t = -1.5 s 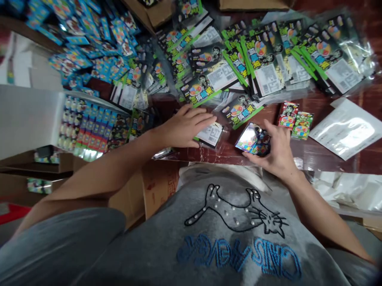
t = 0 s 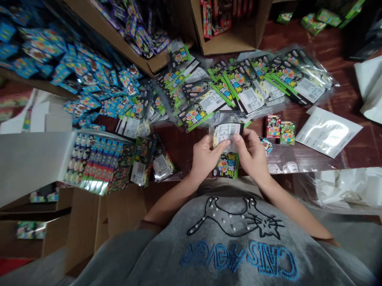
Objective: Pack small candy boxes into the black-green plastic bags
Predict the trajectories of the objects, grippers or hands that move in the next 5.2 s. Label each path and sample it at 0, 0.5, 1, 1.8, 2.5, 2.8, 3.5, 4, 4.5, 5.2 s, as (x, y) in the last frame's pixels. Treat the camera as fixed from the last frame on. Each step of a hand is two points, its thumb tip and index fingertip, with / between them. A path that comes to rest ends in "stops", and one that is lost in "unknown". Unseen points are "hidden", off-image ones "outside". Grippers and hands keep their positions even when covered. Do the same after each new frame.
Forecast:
black-green plastic bag: (226, 151) (207, 157) (213, 160) (220, 156) (223, 154) (222, 152) (222, 155) (226, 156) (249, 152) (251, 150)
blue candy box: (267, 146) (264, 149) (263, 148) (247, 155) hidden hidden hidden hidden hidden hidden
red candy box: (273, 126) (273, 126) (273, 126) (273, 126) (273, 126) (271, 128) (245, 150) hidden hidden hidden
green candy box: (288, 133) (288, 133) (288, 133) (288, 133) (288, 133) (278, 138) (254, 150) (251, 154) hidden hidden
left hand: (229, 141)/(223, 138) (210, 154)/(211, 135) (214, 174)/(216, 148) (218, 168)/(229, 144) (223, 165)/(232, 142) (221, 164)/(229, 142) (223, 168)/(228, 143) (225, 168)/(233, 143) (246, 141)/(242, 122) (247, 129)/(247, 127)
right hand: (235, 137)/(234, 136) (249, 159)/(264, 135) (246, 159)/(258, 130) (249, 172)/(245, 147) (246, 175)/(244, 147) (264, 143)/(272, 116) (251, 174)/(248, 135) (254, 167)/(248, 144) (262, 140)/(261, 127) (265, 136)/(264, 128)

